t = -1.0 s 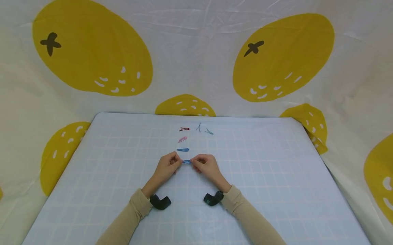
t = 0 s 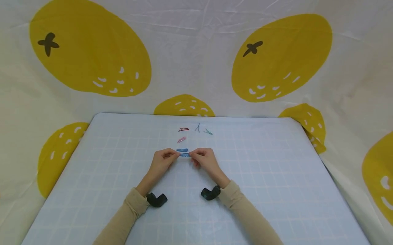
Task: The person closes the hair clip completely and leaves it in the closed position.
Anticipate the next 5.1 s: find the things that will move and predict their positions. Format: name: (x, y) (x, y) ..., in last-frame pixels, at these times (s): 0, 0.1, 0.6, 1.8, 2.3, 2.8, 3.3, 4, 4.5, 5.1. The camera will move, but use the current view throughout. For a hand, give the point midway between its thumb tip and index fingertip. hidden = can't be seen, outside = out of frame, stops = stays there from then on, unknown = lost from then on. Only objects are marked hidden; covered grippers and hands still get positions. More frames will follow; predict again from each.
left hand: (178, 156) (177, 155) (175, 156) (175, 159) (175, 158) (175, 158) (174, 157) (170, 147) (174, 138) (177, 138)
right hand: (188, 156) (188, 155) (186, 156) (186, 159) (186, 159) (186, 157) (188, 157) (191, 144) (188, 135) (183, 136)

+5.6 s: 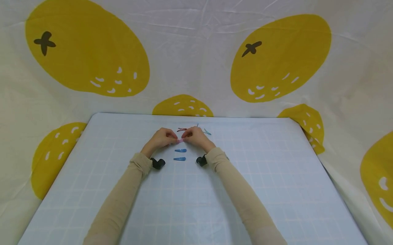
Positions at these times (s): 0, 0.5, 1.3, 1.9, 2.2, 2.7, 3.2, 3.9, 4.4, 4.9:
pink snap hair clip: (180, 141) (180, 140) (181, 133) (188, 139) (190, 145) (194, 157) (195, 165) (195, 167) stops
left hand: (176, 141) (175, 142) (177, 135) (183, 140) (185, 147) (190, 159) (191, 168) (191, 169) (191, 169) (190, 174)
right hand: (181, 139) (182, 140) (183, 132) (191, 139) (194, 146) (197, 157) (199, 166) (198, 170) (199, 171) (201, 174)

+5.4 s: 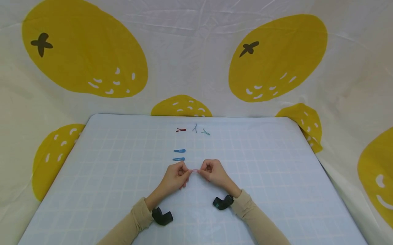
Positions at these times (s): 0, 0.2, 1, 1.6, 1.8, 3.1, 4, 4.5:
pink snap hair clip: (195, 170) (195, 170) (195, 170) (195, 169) (194, 168) (192, 160) (187, 144) (183, 138)
left hand: (189, 175) (189, 175) (190, 173) (190, 172) (190, 171) (187, 164) (179, 145) (176, 139)
right hand: (200, 174) (199, 174) (199, 173) (199, 171) (198, 171) (195, 161) (191, 144) (188, 138)

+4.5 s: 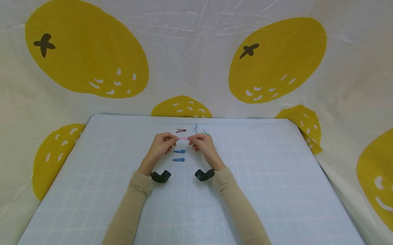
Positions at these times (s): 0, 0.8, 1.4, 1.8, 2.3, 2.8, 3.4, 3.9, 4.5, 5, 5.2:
left hand: (176, 140) (173, 145) (172, 145) (173, 145) (173, 145) (173, 145) (173, 144) (173, 144) (173, 141) (174, 133) (174, 130)
right hand: (188, 139) (185, 146) (184, 146) (185, 145) (185, 145) (185, 145) (185, 145) (185, 145) (185, 142) (187, 133) (188, 129)

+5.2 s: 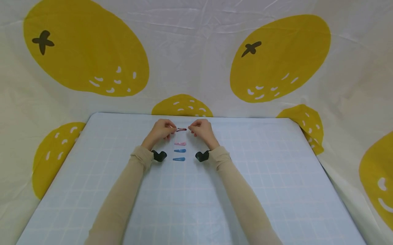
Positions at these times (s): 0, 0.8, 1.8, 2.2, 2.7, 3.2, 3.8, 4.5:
dark red snap hair clip: (182, 129) (181, 129) (182, 124) (182, 118) (185, 116) (189, 116) (194, 124) (200, 146)
left hand: (175, 129) (175, 131) (176, 125) (176, 119) (177, 116) (182, 117) (187, 124) (194, 146)
right hand: (188, 128) (185, 128) (185, 123) (186, 119) (187, 117) (193, 116) (199, 124) (204, 146)

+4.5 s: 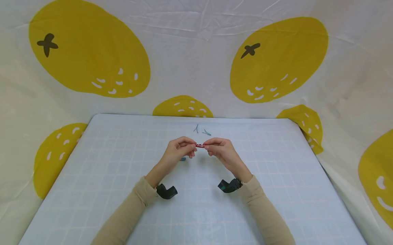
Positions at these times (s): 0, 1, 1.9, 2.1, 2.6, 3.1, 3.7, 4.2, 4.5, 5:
dark red snap hair clip: (200, 146) (197, 164) stops
left hand: (195, 146) (193, 167) (192, 169) (191, 169) (190, 169) (190, 170) (189, 171) (190, 170) (190, 169) (190, 167)
right hand: (205, 146) (200, 164) (200, 167) (200, 168) (199, 168) (200, 168) (199, 169) (199, 168) stops

